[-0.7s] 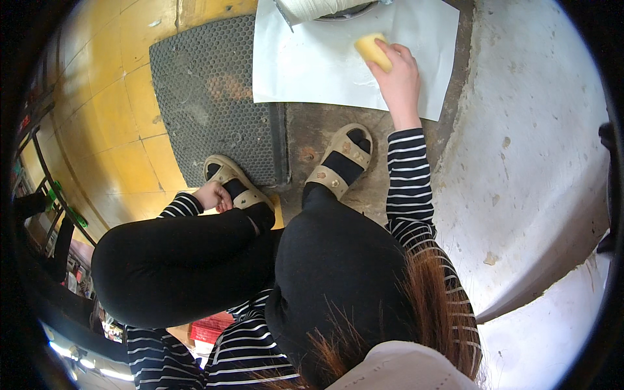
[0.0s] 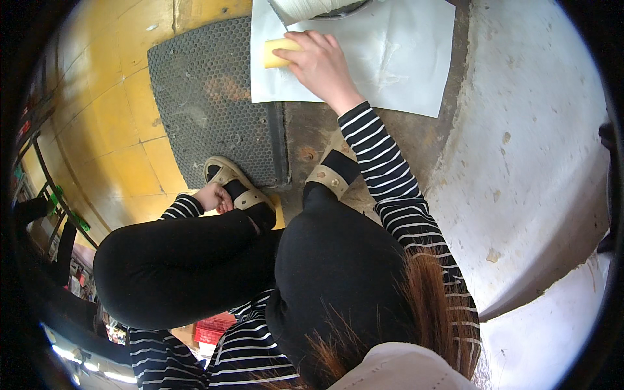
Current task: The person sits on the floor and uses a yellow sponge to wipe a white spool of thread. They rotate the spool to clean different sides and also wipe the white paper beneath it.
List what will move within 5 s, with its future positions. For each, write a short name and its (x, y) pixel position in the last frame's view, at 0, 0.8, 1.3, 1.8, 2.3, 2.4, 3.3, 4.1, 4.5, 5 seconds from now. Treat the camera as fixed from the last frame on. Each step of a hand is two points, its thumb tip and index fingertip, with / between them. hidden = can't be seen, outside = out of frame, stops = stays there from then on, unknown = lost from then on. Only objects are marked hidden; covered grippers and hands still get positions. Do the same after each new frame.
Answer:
yellow sponge: (282, 53) (336, 53) (359, 57) (331, 67) (368, 80) (390, 82) (399, 60) (412, 27) (407, 78) (347, 3)
right hand: (292, 62)/(281, 52) (343, 66)/(335, 52) (369, 67)/(358, 53) (340, 80)/(329, 68) (379, 92)/(368, 79) (398, 92)/(389, 78) (399, 65)/(406, 53) (410, 31)/(420, 19) (408, 78)/(418, 65) (349, 10)/outside

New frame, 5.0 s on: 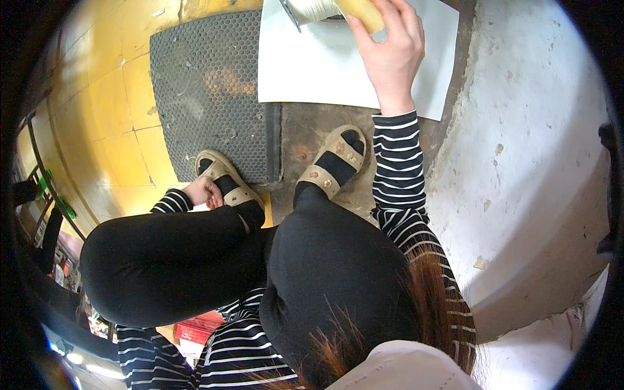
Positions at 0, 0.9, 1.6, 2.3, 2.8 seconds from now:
yellow sponge: (361, 11) (373, 24) (386, 23) (387, 8) hidden
right hand: (361, 17)/outside (365, 38)/(385, 21) (384, 30)/(408, 22) outside outside

